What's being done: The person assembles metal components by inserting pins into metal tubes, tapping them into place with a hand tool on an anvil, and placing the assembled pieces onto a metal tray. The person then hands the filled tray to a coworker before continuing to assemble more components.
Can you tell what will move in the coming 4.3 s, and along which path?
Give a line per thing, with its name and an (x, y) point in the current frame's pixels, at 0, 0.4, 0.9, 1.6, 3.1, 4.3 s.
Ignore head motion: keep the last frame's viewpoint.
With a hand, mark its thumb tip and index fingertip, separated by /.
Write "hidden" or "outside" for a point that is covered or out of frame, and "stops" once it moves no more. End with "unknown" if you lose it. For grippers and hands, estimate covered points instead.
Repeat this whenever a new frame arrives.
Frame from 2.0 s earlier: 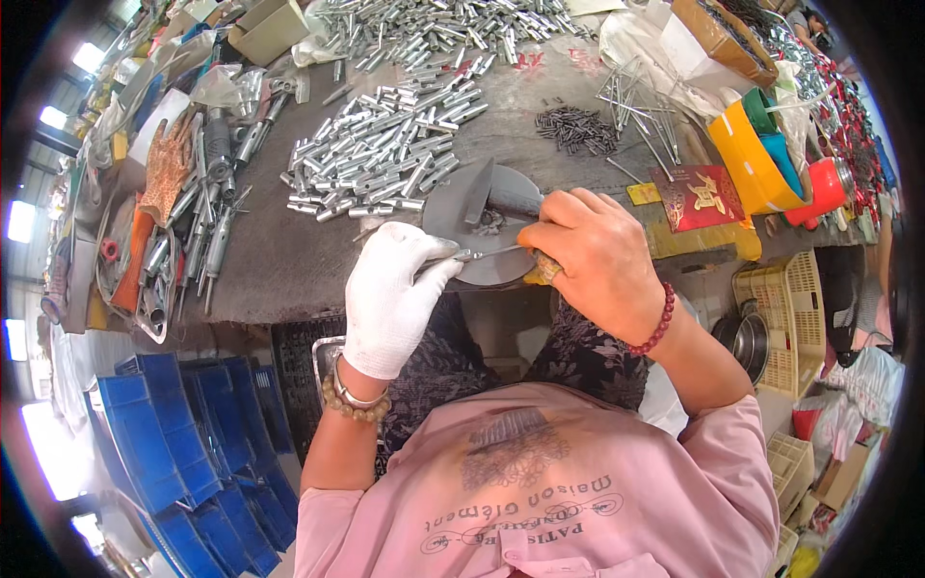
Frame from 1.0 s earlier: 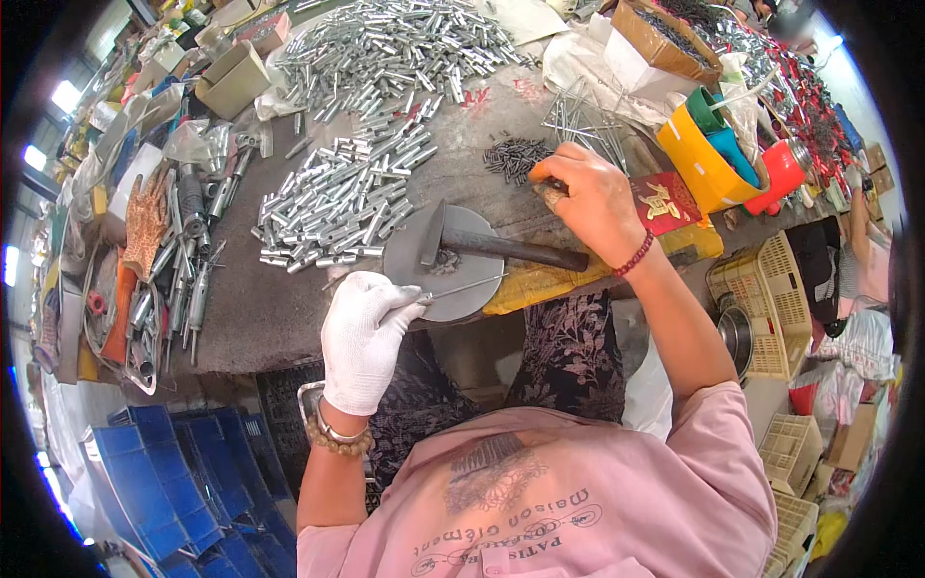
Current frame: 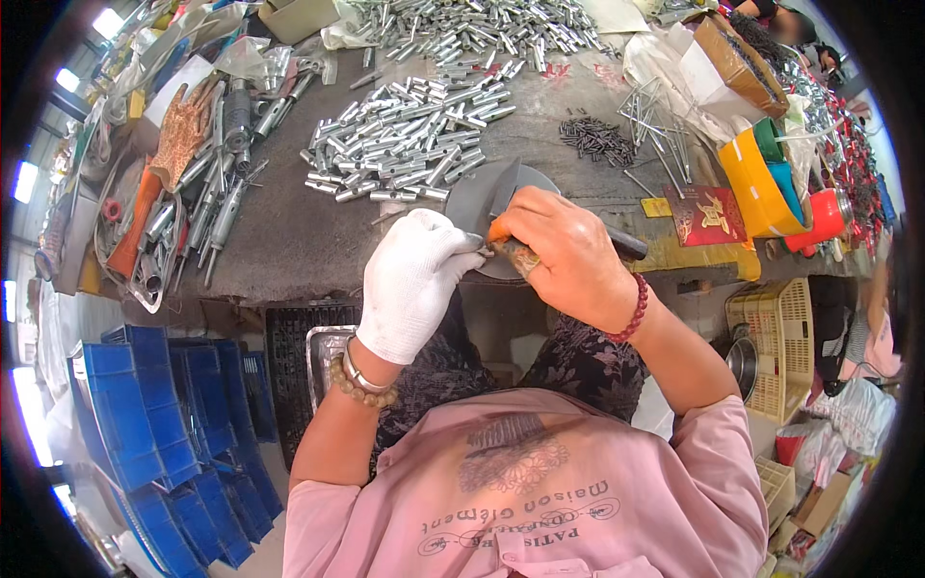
hammer: (512, 188) (512, 188) (540, 217) (542, 213) (554, 207) (554, 207)
silver metal tube: (477, 249) (479, 248) (479, 249) (479, 246) (350, 359) hidden
thin metal rod: (518, 248) (508, 248) (528, 247) (526, 250) (374, 362) hidden
left hand: (469, 264)/(470, 248) (471, 261)/(470, 247) (472, 263)/(470, 249) (471, 261)/(471, 247) (347, 354)/(334, 351) (391, 207)/(388, 193)
right hand: (517, 245)/(505, 235) (530, 245)/(513, 225) (588, 257)/(556, 204) (584, 249)/(551, 197) (568, 261)/(549, 222) (558, 313)/(541, 286)

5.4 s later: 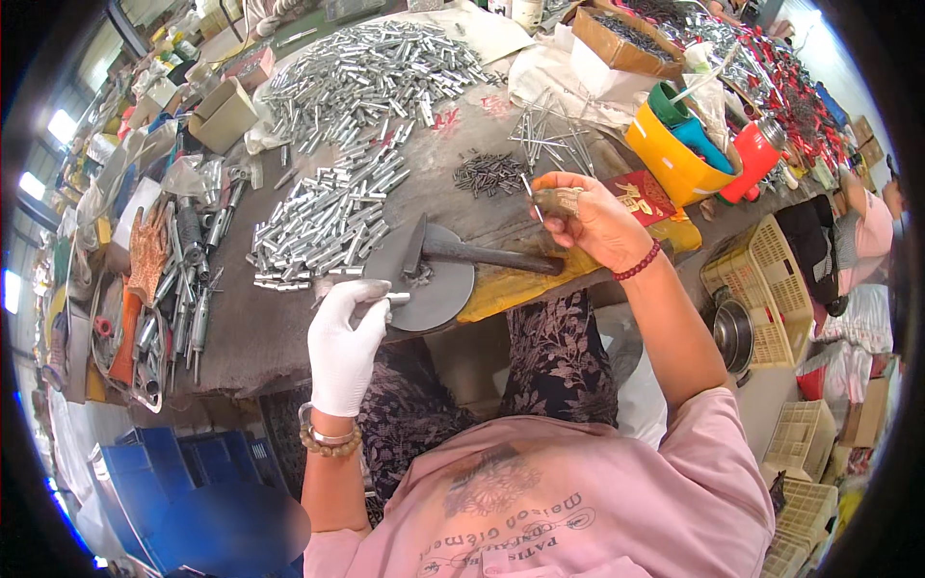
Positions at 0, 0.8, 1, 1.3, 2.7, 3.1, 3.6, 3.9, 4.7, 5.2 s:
silver metal tube: (393, 298) (386, 289) (386, 289) (386, 289) (405, 301) (403, 303) (402, 296) (405, 303) stops
thin metal rod: (532, 198) (431, 326) (297, 324) hidden hidden hidden hidden hidden hidden hidden
thin metal rod: hidden hidden hidden hidden (538, 144) (434, 290) (432, 288) (435, 294) (444, 296) hidden
left hand: (381, 303)/(382, 287) (417, 338)/(415, 328) (284, 334)/(283, 324) (188, 342)/(178, 339) (412, 307)/(407, 297) (406, 310)/(398, 300) (398, 306)/(392, 294) (399, 315)/(396, 300) (398, 327)/(395, 313) (407, 319)/(402, 311)
right hand: (547, 192)/(531, 187) (459, 334)/(437, 320) (467, 331)/(435, 311) (503, 314)/(467, 297) (555, 196)/(550, 167) (467, 290)/(455, 275) (469, 289)/(463, 288) (477, 291)/(460, 287) (480, 264)/(468, 254) (539, 184)/(534, 176)

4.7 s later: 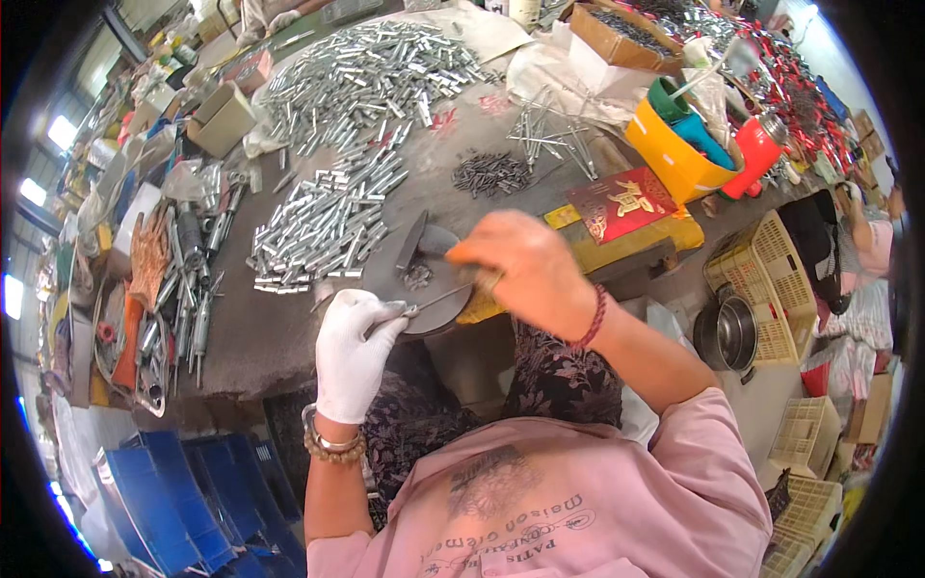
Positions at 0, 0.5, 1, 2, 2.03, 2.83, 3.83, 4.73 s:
hammer: (438, 247) (438, 247) (438, 247) (438, 247) (438, 247) (446, 282) (465, 263) (465, 263)
silver metal tube: (406, 312) (406, 306) (408, 310) hidden hidden (404, 307) (406, 311) (339, 421)
thin metal rod: (444, 296) hidden hidden hidden hidden (441, 299) (443, 341) (363, 420)
left hand: (397, 327)/(395, 313) (406, 319)/(401, 311) (409, 319)/(401, 314) (408, 315)/(396, 305) (407, 315)/(395, 305) (406, 319)/(398, 308) (397, 340)/(378, 308) (339, 418)/(332, 414)
right hand: (480, 263)/(467, 253) (539, 181)/(534, 174) (526, 185)/(508, 165) (420, 299)/(379, 287) (419, 300)/(375, 288) (503, 308)/(450, 278) (466, 373)/(460, 349) (487, 292)/(458, 262)

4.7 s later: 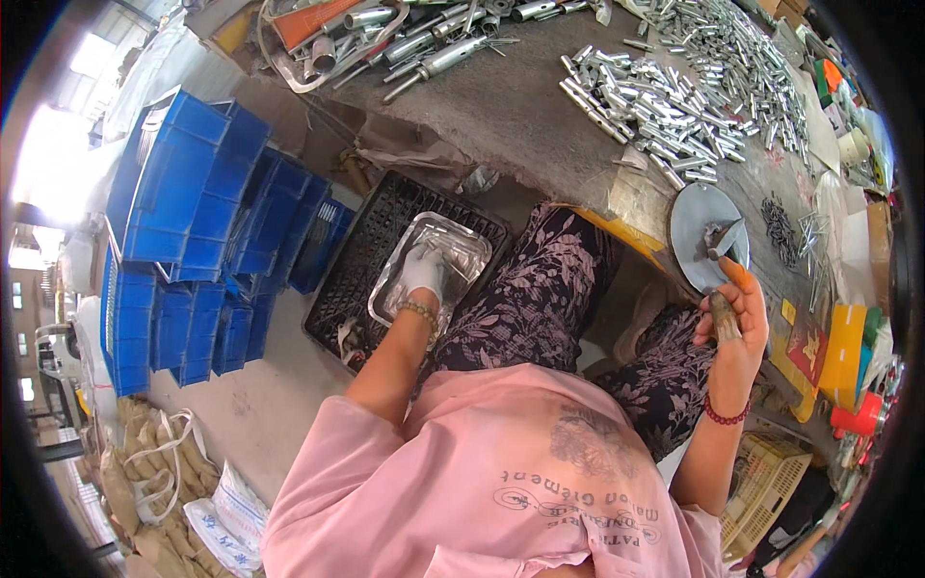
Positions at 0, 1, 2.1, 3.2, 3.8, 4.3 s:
bunch of thin metal rods: (809, 249) (809, 249) (809, 249) (803, 273) (803, 278) (818, 298)
shiny metal tray: (429, 272) (435, 275) (511, 249) stops
left hand: (440, 250)/(433, 240) (394, 266)/(390, 251) (646, 189)/(651, 177) (649, 197)/(655, 176) stops
right hand: (718, 304)/(723, 262) (718, 302)/(722, 263) (773, 324)/(781, 303) (818, 243)/(823, 234) (799, 227)/(802, 219) (801, 239)/(805, 226)

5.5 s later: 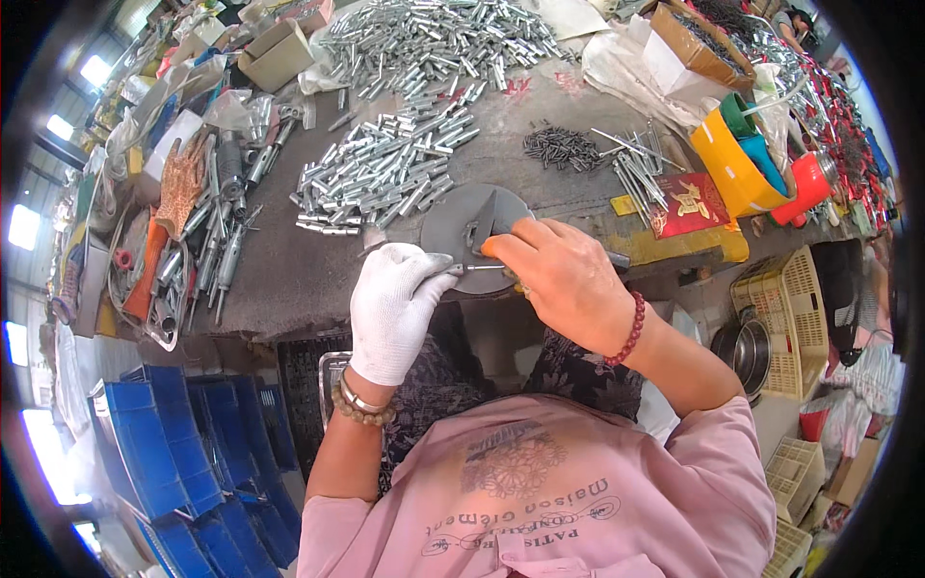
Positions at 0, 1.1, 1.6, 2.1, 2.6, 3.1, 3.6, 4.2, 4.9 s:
hammer: (499, 228) (499, 228) (499, 228) (499, 228) (499, 228) (499, 228) (505, 231) (502, 254) (526, 211)
thin metal rod: (487, 267) (477, 268) (496, 263) (501, 261) (499, 263) (497, 265) (496, 267) (497, 269) (492, 308)
left hand: (445, 280)/(442, 266) (450, 285)/(449, 269) (446, 286)/(443, 270) (448, 285)/(445, 269) (451, 287)/(449, 269) (453, 289)/(446, 275) (452, 287)/(448, 272) (449, 288)/(446, 272) (435, 293)/(421, 255)
right hand: (521, 268)/(501, 259) (507, 274)/(509, 271) (603, 178)/(591, 160) (584, 172)/(581, 164) (493, 275)/(477, 259) (495, 273)/(475, 260) (523, 267)/(501, 233) (558, 277)/(515, 245) (517, 341)/(515, 315)

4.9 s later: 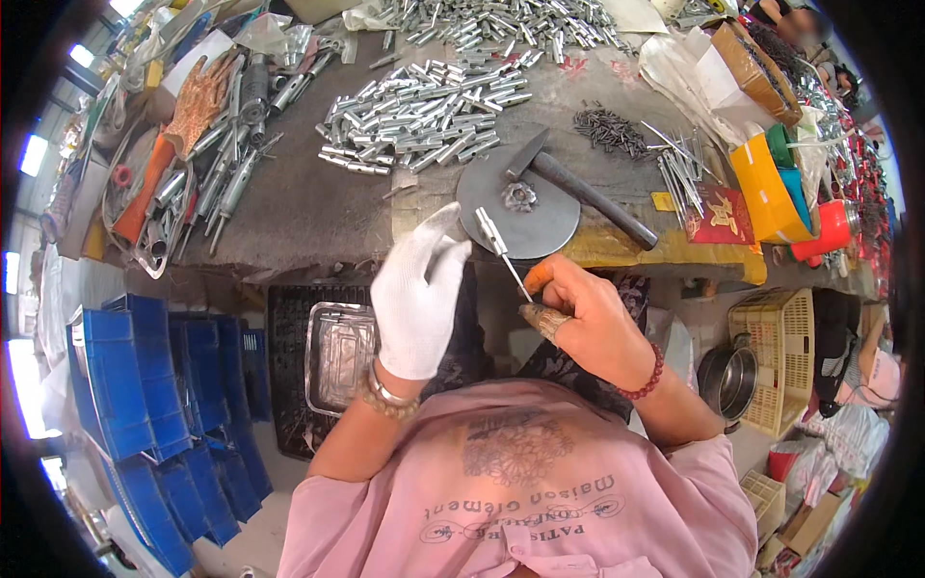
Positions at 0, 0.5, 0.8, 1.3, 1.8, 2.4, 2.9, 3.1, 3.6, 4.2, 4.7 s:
silver metal tube: (490, 231) (463, 243) (345, 296) (338, 315) hidden hidden hidden hidden hidden hidden hidden
thin metal rod: (516, 279) (489, 302) (386, 330) (363, 332) hidden hidden hidden hidden hidden hidden hidden
silver metal tube: hidden hidden hidden hidden hidden hidden (482, 207) (489, 230) stops
thin metal rod: hidden hidden hidden hidden hidden hidden hidden (662, 175) (521, 235) (516, 234) (537, 234)
left hand: (460, 252)/(453, 209) (472, 268)/(443, 223) (360, 302)/(338, 285) (347, 317)/(333, 320) (256, 296)/(267, 294) (448, 162)/(450, 139) (474, 210)/(471, 190) (474, 240)/(478, 223) (480, 245)/(482, 227) (481, 243)/(483, 228) (474, 248)/(475, 231)
right hand: (536, 317)/(539, 290) (505, 339)/(503, 308) (572, 255)/(554, 210) (577, 251)/(563, 209) (555, 267)/(544, 226) (580, 291)/(568, 261) (666, 196)/(675, 188) (669, 191)/(679, 189) (555, 259)/(554, 233) (548, 250)/(539, 231) (654, 176)/(652, 161)

